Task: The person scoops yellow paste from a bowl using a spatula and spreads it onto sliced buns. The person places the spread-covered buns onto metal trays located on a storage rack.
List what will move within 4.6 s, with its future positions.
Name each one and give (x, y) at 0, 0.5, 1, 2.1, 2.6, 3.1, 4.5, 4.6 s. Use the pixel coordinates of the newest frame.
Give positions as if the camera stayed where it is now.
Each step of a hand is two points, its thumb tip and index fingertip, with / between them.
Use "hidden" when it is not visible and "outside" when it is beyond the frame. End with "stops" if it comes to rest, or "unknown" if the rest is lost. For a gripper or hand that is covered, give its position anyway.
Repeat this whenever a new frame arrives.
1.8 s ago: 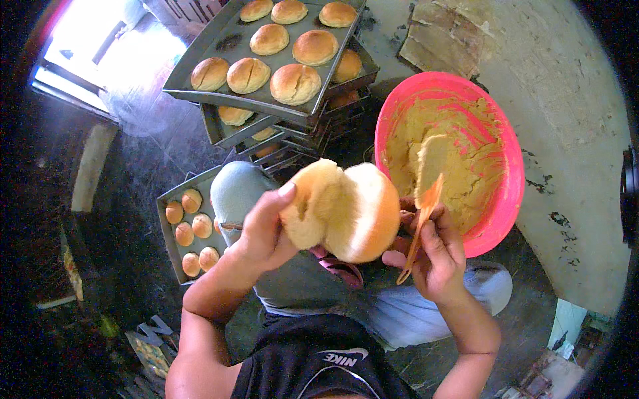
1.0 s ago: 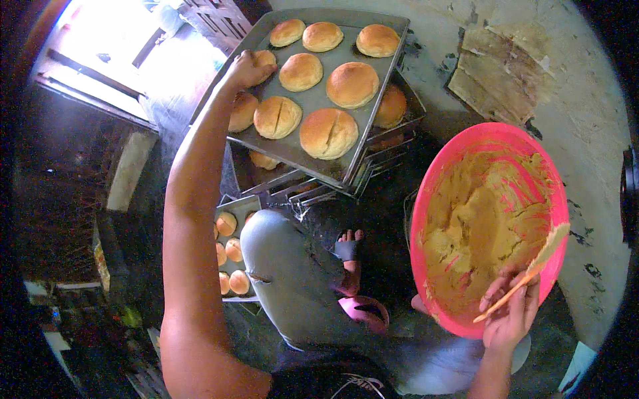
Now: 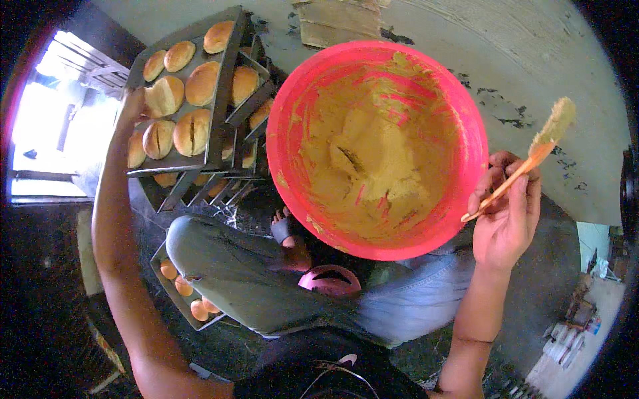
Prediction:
orange spatula: (529, 162) (462, 151) (398, 201) (361, 216) (299, 260) (328, 218) (431, 189) (438, 192)
sliced golden bun: (162, 97) (157, 154) (256, 250) (246, 257) (251, 257) (260, 260) (165, 94) (165, 94)
left hand: (139, 91)/(138, 94) (124, 146)/(149, 141) (231, 257)/(248, 233) (206, 275)/(234, 240) (180, 270)/(224, 234) (186, 263)/(235, 227) (197, 81)/(183, 86) (187, 91)/(177, 96)
right hand: (524, 176)/(512, 161) (472, 180)/(469, 180) (432, 202)/(428, 199) (385, 235)/(379, 225) (344, 282)/(305, 269) (338, 244)/(331, 241) (436, 216)/(420, 209) (440, 223)/(424, 211)

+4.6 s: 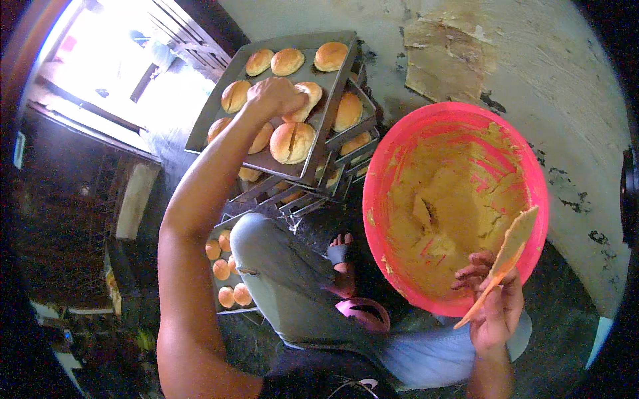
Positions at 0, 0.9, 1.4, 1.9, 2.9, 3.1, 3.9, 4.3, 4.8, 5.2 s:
orange spatula: (502, 265) (508, 260) (377, 311) (454, 235) (404, 275) (372, 294) (408, 261) (475, 254) (512, 251) (518, 252)
sliced golden bun: (303, 101) (275, 239) (339, 307) (343, 287) (321, 272) (328, 280) (338, 267) (286, 121) (312, 98) (312, 98)
left hand: (293, 99)/(281, 99) (261, 212)/(286, 205) (326, 302)/(352, 290) (325, 282)/(346, 269) (284, 268)/(320, 250) (280, 266)/(328, 253) (316, 283)/(332, 227) (304, 144)/(283, 101) (322, 51)/(320, 39) (327, 57)/(318, 56)
right hand: (496, 291)/(486, 278) (495, 286)/(483, 281) (385, 329)/(385, 323) (465, 259)/(461, 250) (417, 297)/(416, 283) (400, 310)/(380, 293) (398, 290)/(392, 275) (468, 283)/(456, 271) (503, 270)/(492, 271) (506, 275)/(499, 261)

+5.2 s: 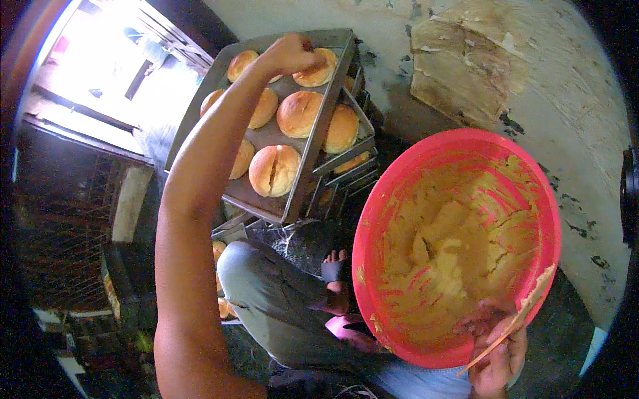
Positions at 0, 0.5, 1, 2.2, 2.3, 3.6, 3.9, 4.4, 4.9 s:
orange spatula: (517, 319) (504, 320) (522, 298) (420, 280) (428, 265) (394, 330) (370, 347) (514, 311) (519, 303)
sliced golden bun: (316, 67) (302, 74) (268, 55) (303, 300) (302, 300) (290, 348) (274, 337) (326, 66) (316, 72)
left hand: (319, 61)/(309, 60) (285, 66)/(279, 55) (234, 40)/(249, 41) (271, 298)/(296, 279) (269, 299)/(293, 281) (224, 337)/(286, 311) (302, 366)/(304, 279) (333, 59)/(313, 50) (265, 65)/(249, 67)
right hand: (499, 343)/(496, 325) (499, 345)/(487, 335) (511, 324)/(504, 315) (439, 303)/(435, 292) (445, 288)/(443, 276) (385, 356)/(384, 339) (367, 369)/(364, 355) (501, 328)/(499, 314) (506, 326)/(500, 313)

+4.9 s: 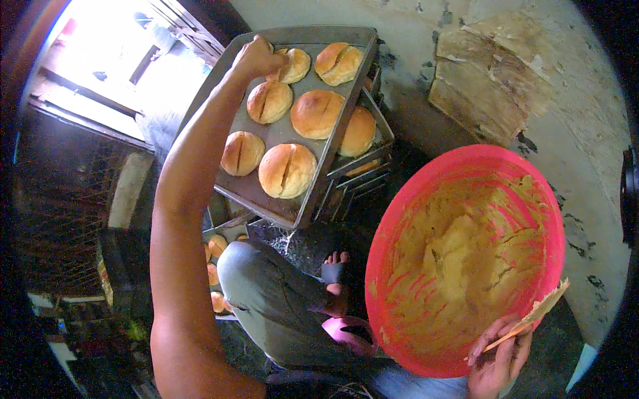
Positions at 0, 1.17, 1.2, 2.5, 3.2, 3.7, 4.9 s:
orange spatula: (525, 321) (486, 316) (482, 317) (375, 369) (415, 355) (477, 359) (536, 328)
sliced golden bun: (290, 65) (327, 320) (327, 321) (301, 334) (332, 353) (280, 184) (291, 56)
left hand: (284, 54)/(266, 55) (307, 323)/(326, 294) (307, 324)/(327, 294) (241, 329)/(287, 308) (263, 373)/(318, 325) (291, 244)/(268, 162) (263, 56)/(253, 58)
right hand: (512, 342)/(507, 329) (509, 333)/(509, 328) (508, 333)/(508, 329) (402, 394)/(385, 377) (408, 371)/(405, 352) (463, 378)/(463, 351) (520, 344)/(515, 329)

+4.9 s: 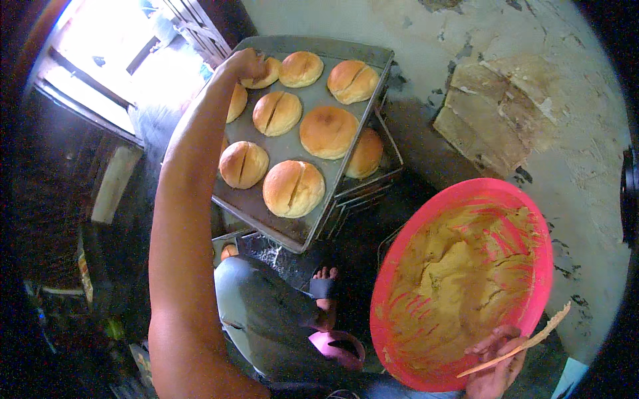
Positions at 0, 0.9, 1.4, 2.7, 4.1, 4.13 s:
orange spatula: (524, 345) (494, 347) (462, 335) (426, 390) (539, 340) (540, 340)
sliced golden bun: (262, 73) (286, 311) (291, 319) (346, 298) (176, 284) (176, 284)
left hand: (264, 65)/(253, 65) (276, 349)/(298, 325) (289, 336)/(313, 312) (239, 367)/(296, 347) (198, 111)/(198, 123) (193, 116)/(193, 129)
right hand: (510, 359)/(504, 347) (501, 369)/(504, 363) (485, 345)/(485, 341) outside (528, 351)/(526, 336) (529, 348)/(527, 334)

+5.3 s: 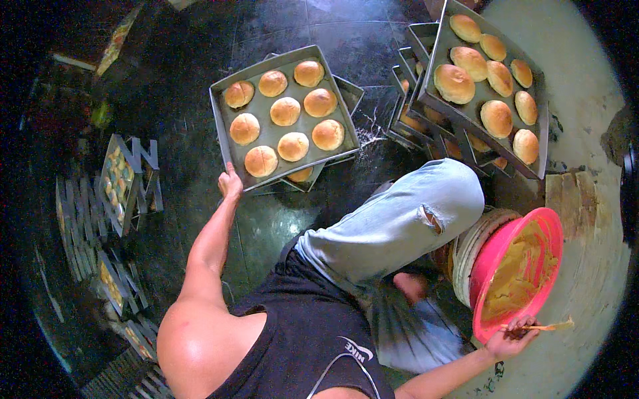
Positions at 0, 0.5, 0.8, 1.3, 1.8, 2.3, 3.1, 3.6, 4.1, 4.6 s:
orange spatula: (541, 327) (541, 336) (539, 337) (523, 349) (520, 349) (514, 355) (521, 338) (504, 270) (492, 257) (511, 284)
metal baking tray: (284, 117) (284, 117) (315, 121) stops
sliced golden bun: (454, 84) (454, 84) (454, 84) (455, 88) (438, 84) (436, 85) (485, 84) (463, 193) (476, 198) (495, 237)
left hand: (229, 161)/(231, 177) (244, 156)/(228, 157) (444, 92)/(455, 74) (441, 96)/(458, 84) (444, 83)/(431, 64) (438, 77)/(425, 60) (494, 65)/(489, 71) (472, 166)/(469, 168) (482, 177)/(479, 181) (508, 211)/(498, 215)
right hand: (538, 331)/(537, 320) (535, 342)/(531, 334) (531, 341)/(531, 332) (518, 349)/(514, 343) (517, 349)/(512, 344) (510, 358)/(510, 346) (517, 342)/(514, 337) (503, 292)/(508, 286) (492, 276)/(496, 271) (504, 305)/(522, 293)

